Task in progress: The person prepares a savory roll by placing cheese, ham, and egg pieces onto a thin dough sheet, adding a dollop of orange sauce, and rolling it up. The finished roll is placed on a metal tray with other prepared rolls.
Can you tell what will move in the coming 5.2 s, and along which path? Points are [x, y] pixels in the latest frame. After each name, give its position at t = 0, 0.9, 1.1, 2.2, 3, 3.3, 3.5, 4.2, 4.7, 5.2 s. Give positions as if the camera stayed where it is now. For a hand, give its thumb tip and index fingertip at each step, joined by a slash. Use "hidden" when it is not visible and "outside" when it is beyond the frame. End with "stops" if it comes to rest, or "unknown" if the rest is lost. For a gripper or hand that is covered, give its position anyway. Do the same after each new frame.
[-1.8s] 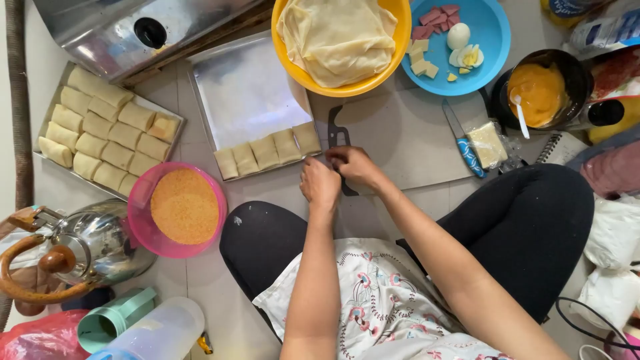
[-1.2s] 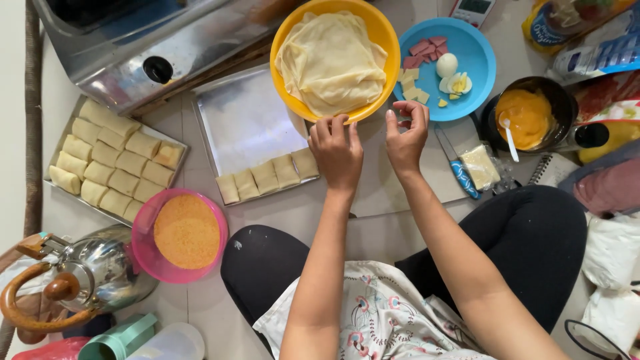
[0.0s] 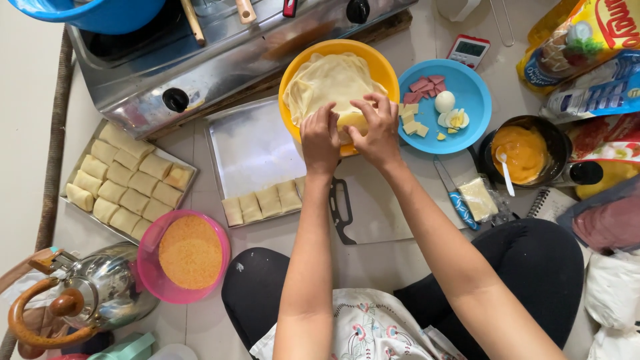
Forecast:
thin dough sheet: [335, 92] [332, 99] [344, 95] [421, 118] [386, 191] [387, 187] [388, 185] [395, 200] [410, 216] [411, 219]
left hand: [335, 113]/[335, 106] [331, 142]/[328, 141] [332, 139]/[331, 132] [395, 123]/[398, 119] [391, 225]/[363, 224] [355, 187]/[341, 178] [362, 186]/[356, 186] [378, 199]/[374, 202] [385, 218]/[378, 212] [373, 217]/[365, 213]
right hand: [346, 129]/[353, 104] [355, 87]/[358, 88] [373, 81]/[376, 82] [461, 114]/[448, 103] [434, 178]/[440, 170] [408, 199]/[410, 195] [385, 218]/[386, 216] [403, 199]/[404, 197] [429, 207]/[423, 206] [433, 207]/[430, 210]

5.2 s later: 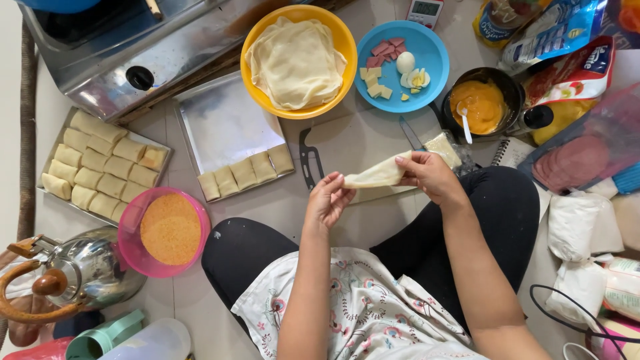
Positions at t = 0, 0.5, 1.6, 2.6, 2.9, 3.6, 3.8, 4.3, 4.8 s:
thin dough sheet: [378, 174] [352, 146] [353, 150] stops
small square of cheese: hidden hidden hidden hidden hidden [380, 92] [380, 92] [388, 94] [359, 165]
left hand: [342, 176]/[336, 175] [335, 169]/[326, 166] [340, 176]/[336, 174] [333, 187]/[318, 182] [346, 189]/[319, 180] stops
right hand: [395, 159]/[394, 162] [380, 151]/[380, 146] [387, 160]/[389, 158] [395, 164]/[396, 164] [395, 152]/[398, 152] [383, 95]/[388, 90] [374, 96]/[384, 88] [387, 96]/[392, 92] [365, 167]/[366, 162]

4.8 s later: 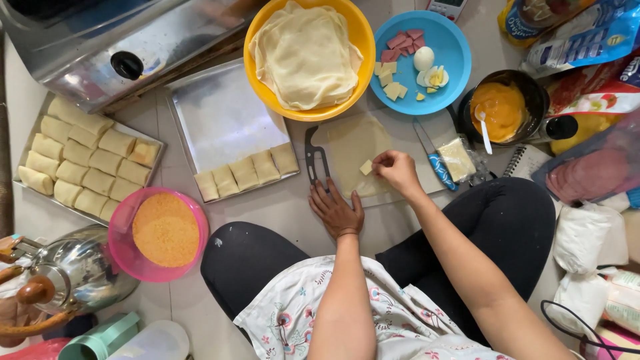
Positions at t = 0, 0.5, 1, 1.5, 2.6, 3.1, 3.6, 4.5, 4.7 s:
right hand: [372, 169]/[373, 164] [379, 169]/[377, 159] [372, 176]/[370, 165] [380, 152]/[387, 132] [411, 119]/[422, 115] [426, 126]/[419, 123] [414, 113]/[413, 101] [422, 106]/[423, 103] [423, 100]/[422, 98]

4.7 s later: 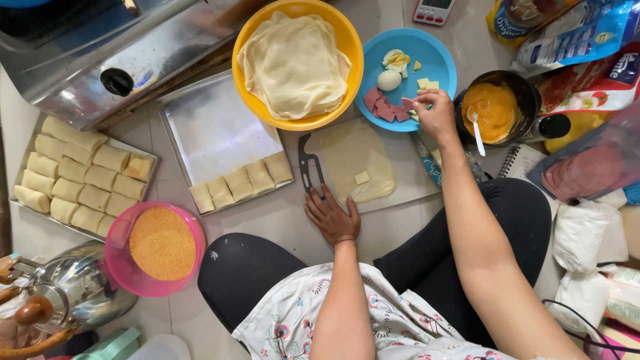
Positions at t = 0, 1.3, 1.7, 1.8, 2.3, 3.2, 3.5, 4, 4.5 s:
narrow pink ham piece: [408, 103] [374, 161] [362, 176] stops
right hand: [415, 103]/[413, 101] [378, 159]/[376, 154] [367, 169]/[367, 165] [370, 169]/[368, 165] [365, 175]/[359, 171] [363, 184]/[362, 172] [363, 183]/[363, 172] [363, 182]/[364, 170] [363, 175]/[361, 171]

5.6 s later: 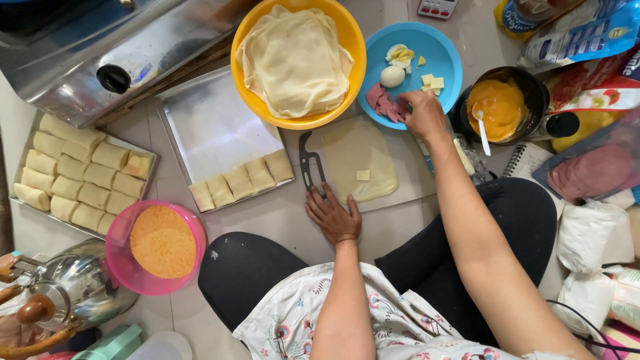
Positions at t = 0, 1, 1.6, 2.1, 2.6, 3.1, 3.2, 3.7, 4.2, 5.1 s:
square pink ham piece: [401, 109] [362, 174] [359, 178] [362, 177] [361, 174] stops
right hand: [405, 112]/[399, 101] [366, 183]/[366, 169] [364, 178]/[362, 174] [363, 182]/[366, 172] [364, 171]/[363, 169] [365, 170]/[364, 167] [368, 165]/[366, 164] [390, 147]/[393, 139] [401, 144]/[403, 125] [379, 146]/[380, 136]

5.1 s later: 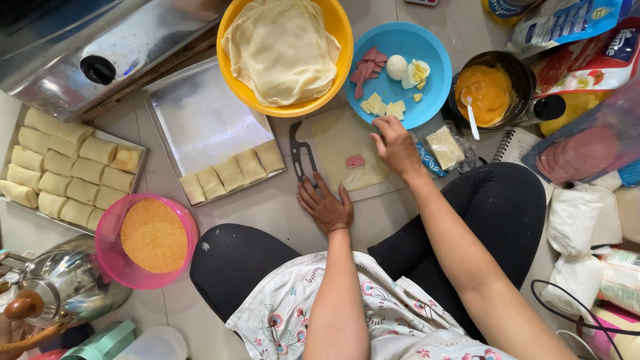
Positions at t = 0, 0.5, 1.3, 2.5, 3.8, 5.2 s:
boiled egg white slice: [410, 78] [410, 78] [398, 93] [359, 154] stops
small egg yolk piece: [417, 97] [417, 97] [417, 97] [417, 97] [394, 114] [355, 157]
right hand: [369, 134]/[370, 124] [395, 134]/[394, 126] [395, 106]/[394, 102] [366, 154]/[366, 150] [395, 117]/[398, 115] [379, 144]/[384, 137]

